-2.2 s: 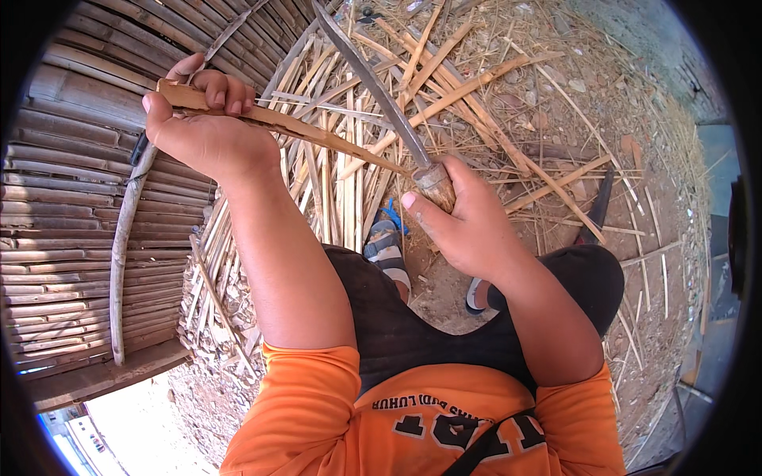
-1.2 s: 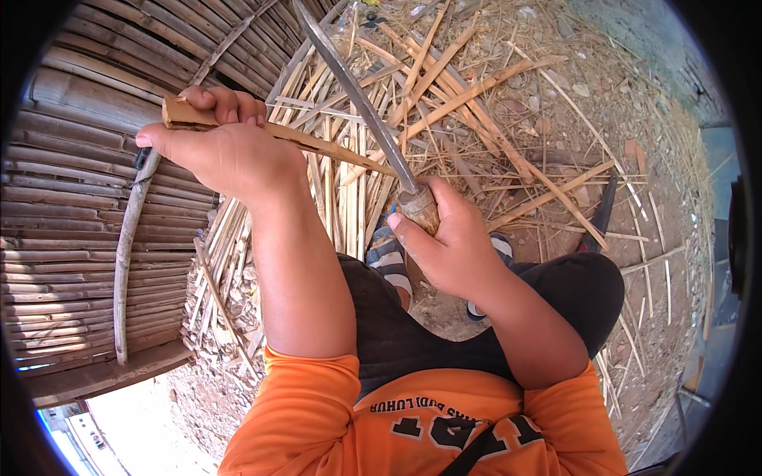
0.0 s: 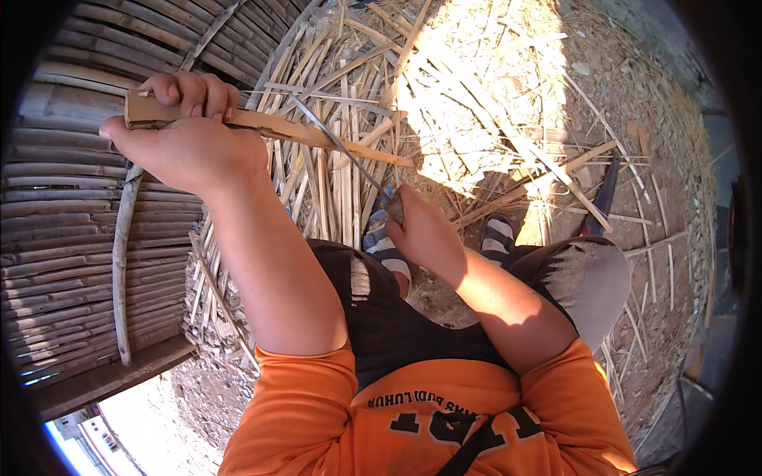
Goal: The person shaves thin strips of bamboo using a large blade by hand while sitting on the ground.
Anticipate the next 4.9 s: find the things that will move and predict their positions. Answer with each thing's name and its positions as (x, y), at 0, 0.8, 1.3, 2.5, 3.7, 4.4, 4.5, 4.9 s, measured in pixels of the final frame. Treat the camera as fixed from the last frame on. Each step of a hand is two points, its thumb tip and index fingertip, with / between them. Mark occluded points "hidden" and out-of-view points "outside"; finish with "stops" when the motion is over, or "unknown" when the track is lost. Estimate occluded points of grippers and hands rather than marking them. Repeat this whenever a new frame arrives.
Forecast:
machete with wooden handle: (355, 162) (337, 150) (356, 144) (395, 177) (529, 78) (599, 134) (603, 133) (590, 123)
tapered bamboo strip: (280, 127) (269, 144) (273, 140) (280, 137) (138, 251) hidden hidden hidden
left hand: (107, 139)/(168, 105) (100, 144)/(139, 146) (101, 136)/(147, 146) (108, 128)/(141, 139) (76, 440)/(62, 390) (299, 353)/(305, 355) (303, 343)/(308, 345) (242, 248)/(247, 242)
right hand: (392, 220)/(402, 201) (381, 218)/(389, 197) (385, 215)/(396, 197) (400, 217)/(411, 209) (513, 126)/(520, 127) (576, 150)/(577, 153) (575, 147)/(577, 150) (567, 147)/(568, 149)

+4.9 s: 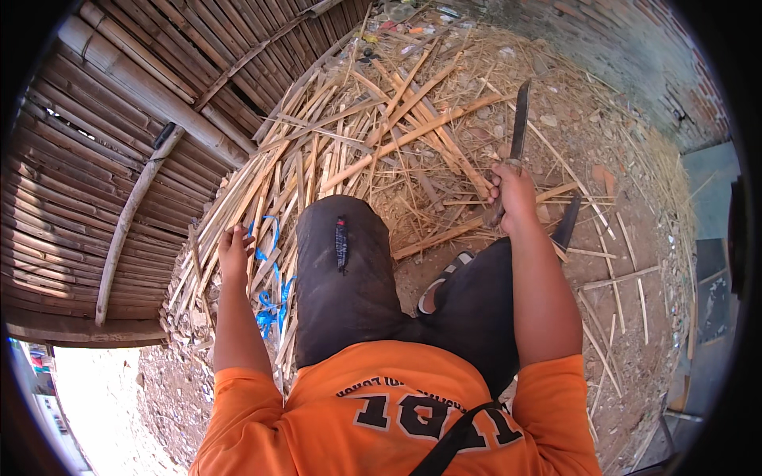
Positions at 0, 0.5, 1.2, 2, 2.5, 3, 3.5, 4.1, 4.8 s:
machete with wooden handle: (517, 145) (534, 138) (524, 137) (526, 137) (533, 149) (528, 147) (501, 143) (382, 115) (381, 136)
bamboo strip with curled splinter: (417, 132) (417, 132) (431, 127) (380, 80) (341, 78) (351, 91) (333, 114) (278, 103) (283, 103)
left hand: (239, 227)/(243, 226) (347, 149)/(337, 157) (348, 193)/(339, 187) (291, 86)/(277, 79) (215, 42)/(189, 31) (180, 67)/(200, 64) (157, 31)/(184, 51) (186, 7)/(189, 16) (185, 17)/(180, 21)
right hand: (496, 165)/(499, 168) (518, 151)/(519, 158) (516, 155)/(513, 160) (508, 153)/(510, 159) (514, 160)/(515, 166) (509, 161)/(510, 167) (486, 170)/(490, 175) (365, 167)/(379, 158) (372, 177)/(379, 174)

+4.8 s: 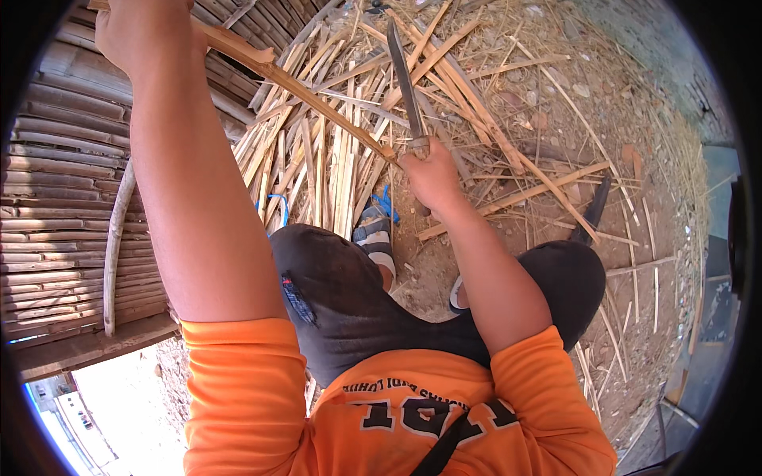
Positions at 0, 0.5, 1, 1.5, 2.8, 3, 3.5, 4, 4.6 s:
machete with wooden handle: (411, 107) (404, 172) (432, 87) (400, 173) (407, 131) (425, 81) (408, 181) (405, 165) (434, 210)
bamboo strip with curled splinter: (281, 77) (315, 71) (311, 78) (309, 79) (299, 66) (292, 75) (297, 71) (306, 69) (290, 83)
right hand: (401, 160)/(408, 153) (410, 212)/(418, 204) (415, 142)/(425, 130) (409, 215)/(416, 210) (422, 179)/(430, 166) (415, 141)/(426, 128) (415, 218)/(423, 207) (421, 192)/(436, 179) (440, 241)/(443, 235)

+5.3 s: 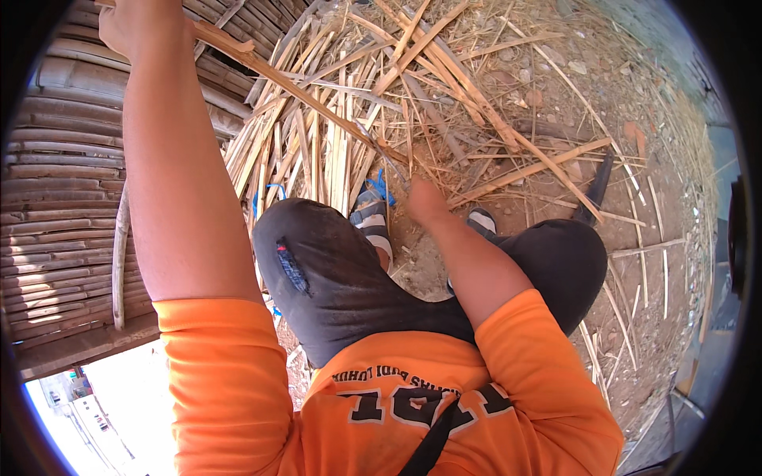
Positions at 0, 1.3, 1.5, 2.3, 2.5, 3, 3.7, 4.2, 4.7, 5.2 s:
machete with wooden handle: (411, 161) (416, 173) (420, 145) (369, 80) (368, 139) (365, 82) (395, 125) (389, 170) (363, 126) (401, 141)
bamboo strip with curled splinter: (274, 75) (274, 72) (282, 69) (268, 76) (270, 76) (265, 78) (282, 65) (263, 82) (258, 87) (256, 91)
left hand: outside (141, 1)/outside outside (122, 7)/(116, 3) (122, 3)/(121, 1) (116, 5)/(115, 4) outside (103, 16)/(113, 18) (106, 23)/(109, 24) (102, 32)/(105, 29)
right hand: (405, 190)/(413, 177) (414, 206)/(418, 209) (412, 181)/(418, 177) (363, 137)/(374, 119) (382, 177)/(392, 162) (379, 144)/(389, 131) (393, 172)/(402, 164) (392, 201)/(399, 190) (376, 187)/(386, 173) (391, 181)/(401, 176)

